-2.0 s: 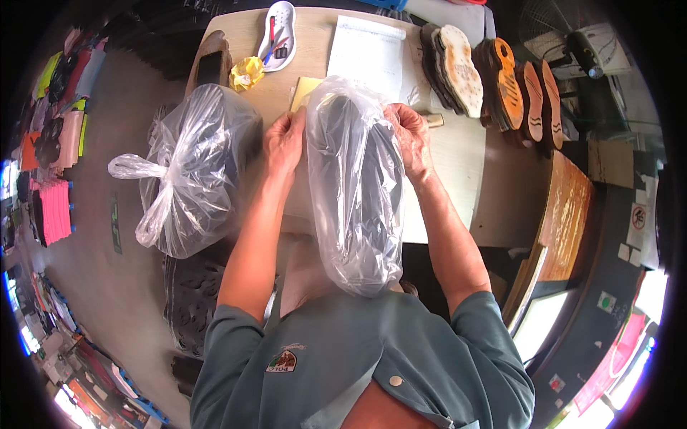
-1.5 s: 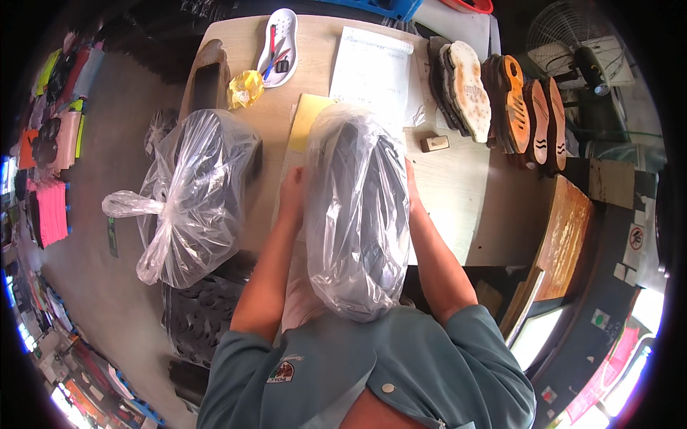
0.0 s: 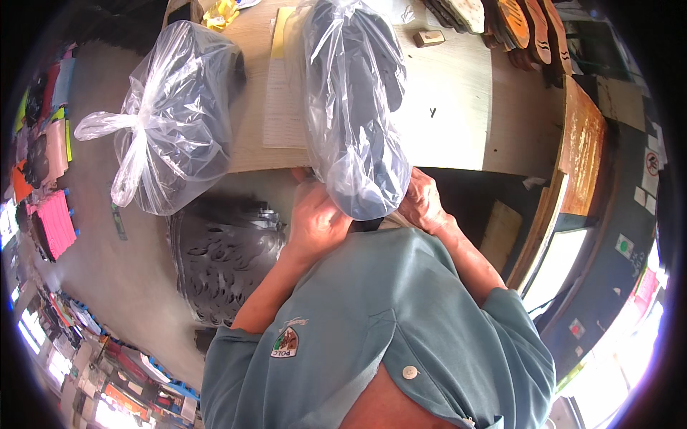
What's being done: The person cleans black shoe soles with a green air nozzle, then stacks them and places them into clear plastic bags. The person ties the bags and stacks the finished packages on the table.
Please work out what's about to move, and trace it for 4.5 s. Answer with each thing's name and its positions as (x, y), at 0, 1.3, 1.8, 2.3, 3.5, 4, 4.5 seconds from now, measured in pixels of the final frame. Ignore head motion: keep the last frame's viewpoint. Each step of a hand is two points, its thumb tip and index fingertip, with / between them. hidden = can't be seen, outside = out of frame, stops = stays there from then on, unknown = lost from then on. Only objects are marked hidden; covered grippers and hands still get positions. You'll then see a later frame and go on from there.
clear plastic bag: (354, 107) (370, 108) (379, 107) (379, 115) (377, 119) (368, 113) (372, 112)
left hand: (349, 206)/(349, 194) (289, 64)/(299, 68) (302, 38)/(302, 44) (309, 85)/(316, 96) (319, 164)/(336, 153) (278, 140)/(307, 123) (284, 122)/(319, 116)
right hand: (391, 192)/(387, 178) (401, 60)/(383, 58) (389, 33)/(374, 35) (399, 84)/(385, 83) (413, 120)/(396, 116) stops

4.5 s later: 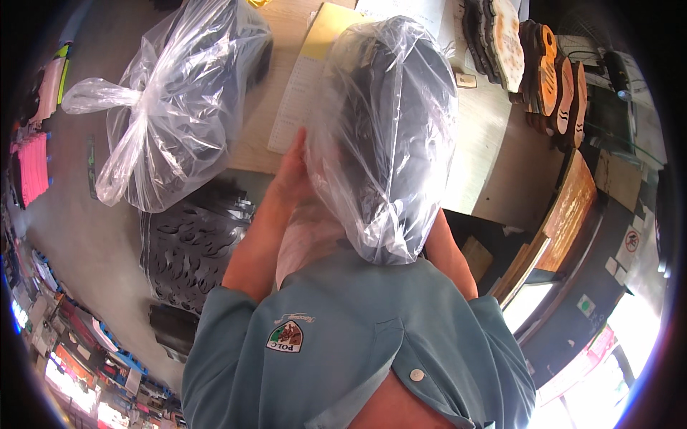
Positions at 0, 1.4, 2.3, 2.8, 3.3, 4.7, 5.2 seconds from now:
clear plastic bag: (386, 139) (383, 144) (383, 137) (389, 138) (393, 146) (420, 132) (400, 137)
stack of black shoe soles: (395, 134) (395, 134) (395, 134) (388, 141) (388, 147) (412, 133) (397, 138)
left hand: (295, 127)/(334, 130) (305, 127)/(324, 126) (313, 87)/(304, 77) (378, 133)/(346, 75) (389, 180)/(349, 108) (358, 93)/(330, 95) (332, 104)/(339, 101)
right hand: (421, 157)/(405, 147) (422, 166)/(405, 159) (426, 130)/(404, 126) (435, 162)/(423, 150) (436, 178)/(422, 186) (438, 129)/(424, 129) (404, 130)/(392, 135)

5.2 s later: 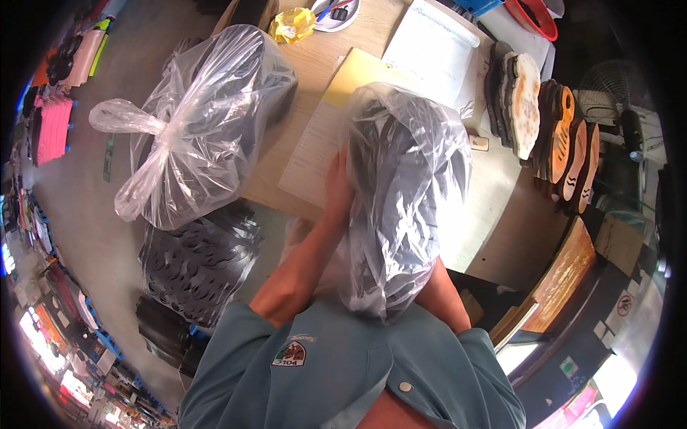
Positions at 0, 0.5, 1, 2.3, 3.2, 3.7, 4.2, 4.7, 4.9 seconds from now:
clear plastic bag: (406, 193) (451, 204) (398, 231) (386, 158) (395, 148) (357, 175) (357, 188) (360, 177) (356, 176)
stack of black shoe soles: (404, 193) (448, 198) (453, 204) (410, 183) (399, 195) (398, 209) stops
left hand: (346, 152)/(354, 148) (373, 140)/(383, 133) (437, 99)/(442, 133) (404, 181)/(418, 131) (415, 179)/(419, 144) (348, 263)/(333, 248) (366, 307)/(368, 304) (351, 289)/(349, 285) (365, 292)/(362, 286)
right hand: (410, 187)/(398, 190) (456, 183)/(441, 190) (482, 136)/(459, 148) (449, 67)/(442, 59) (438, 115)/(433, 86) (394, 124)/(385, 100) (382, 117)/(379, 99) (388, 116)/(383, 102) (390, 115)/(386, 99)

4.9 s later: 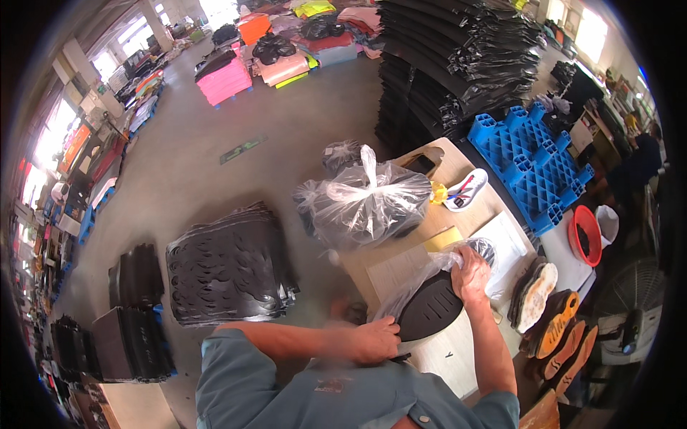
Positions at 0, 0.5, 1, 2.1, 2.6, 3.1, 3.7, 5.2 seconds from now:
clear plastic bag: (424, 281) (428, 280) (436, 276) (455, 283) (466, 266) (449, 264) (447, 268) (393, 248)
left hand: (379, 355)/(378, 352) (389, 361)/(393, 356) (414, 342)/(426, 327) (410, 276)/(422, 271) (457, 295)/(464, 282) (466, 309)/(476, 302) (479, 291)/(478, 300) (454, 268)/(460, 246)
right hand: (456, 262)/(459, 253) (459, 261)/(459, 251) (476, 256)/(473, 245) (518, 263)/(523, 218) (459, 312)/(453, 289) (451, 328)/(459, 273) (502, 280)/(500, 266) (447, 293)/(440, 269)

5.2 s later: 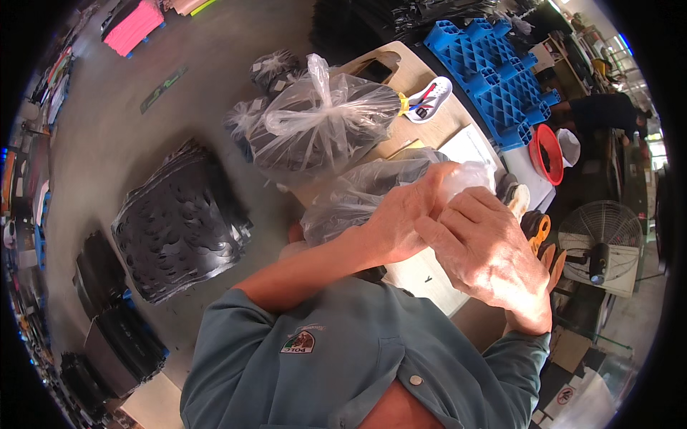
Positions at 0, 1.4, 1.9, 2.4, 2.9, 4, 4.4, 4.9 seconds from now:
clear plastic bag: (370, 193) (355, 203) (378, 193) (397, 196) (416, 175) (415, 222) (426, 211) (388, 152)
stack of black shoe soles: (386, 193) (386, 193) (386, 193) (386, 193) (386, 193) (408, 216) (419, 215) (387, 164)
left hand: (449, 213)/(452, 183) (425, 207)/(430, 198) (410, 238)/(415, 230) (373, 198)/(390, 205) (386, 209)/(400, 187) (357, 220)/(360, 209) (408, 170)/(403, 170) (368, 200)/(382, 159)
right hand: (451, 254)/(444, 228) (436, 174)/(422, 194) (443, 154)/(451, 174) (444, 206)/(426, 192) (388, 222)/(397, 213) (546, 217)/(530, 257) (553, 204)/(529, 243) (451, 159)/(423, 191)

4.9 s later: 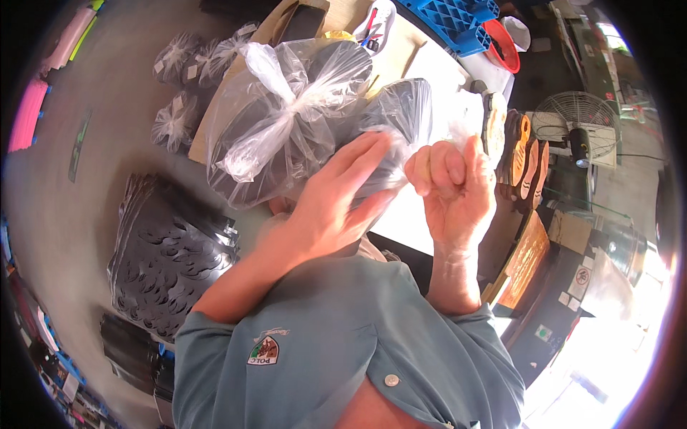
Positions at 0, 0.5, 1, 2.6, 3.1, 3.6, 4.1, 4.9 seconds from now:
clear plastic bag: (392, 139) (402, 132) (407, 147) (377, 161) (378, 168) (377, 188) (376, 177) (374, 175)
stack of black shoe soles: (386, 145) (391, 139) (391, 139) (373, 160) (374, 168) (371, 189) (370, 180) (370, 174)
knotted clear bag of black soles: (284, 120) (284, 120) (284, 120) (290, 118) (311, 117) (318, 120) (321, 125) (308, 135)
left hand: (382, 195)/(385, 147) (427, 172)/(410, 136) (410, 193)/(420, 192) (328, 89)/(335, 65) (389, 75)/(380, 107) (399, 147)/(395, 138) (409, 121)/(393, 129) (378, 151)/(376, 143)
right hand: (477, 142)/(454, 186) (424, 156)/(418, 152) (467, 78)/(457, 106) (464, 100)/(450, 145) (468, 109)/(442, 157) (386, 94)/(382, 83) (412, 136)/(408, 103) (391, 167)/(388, 147)

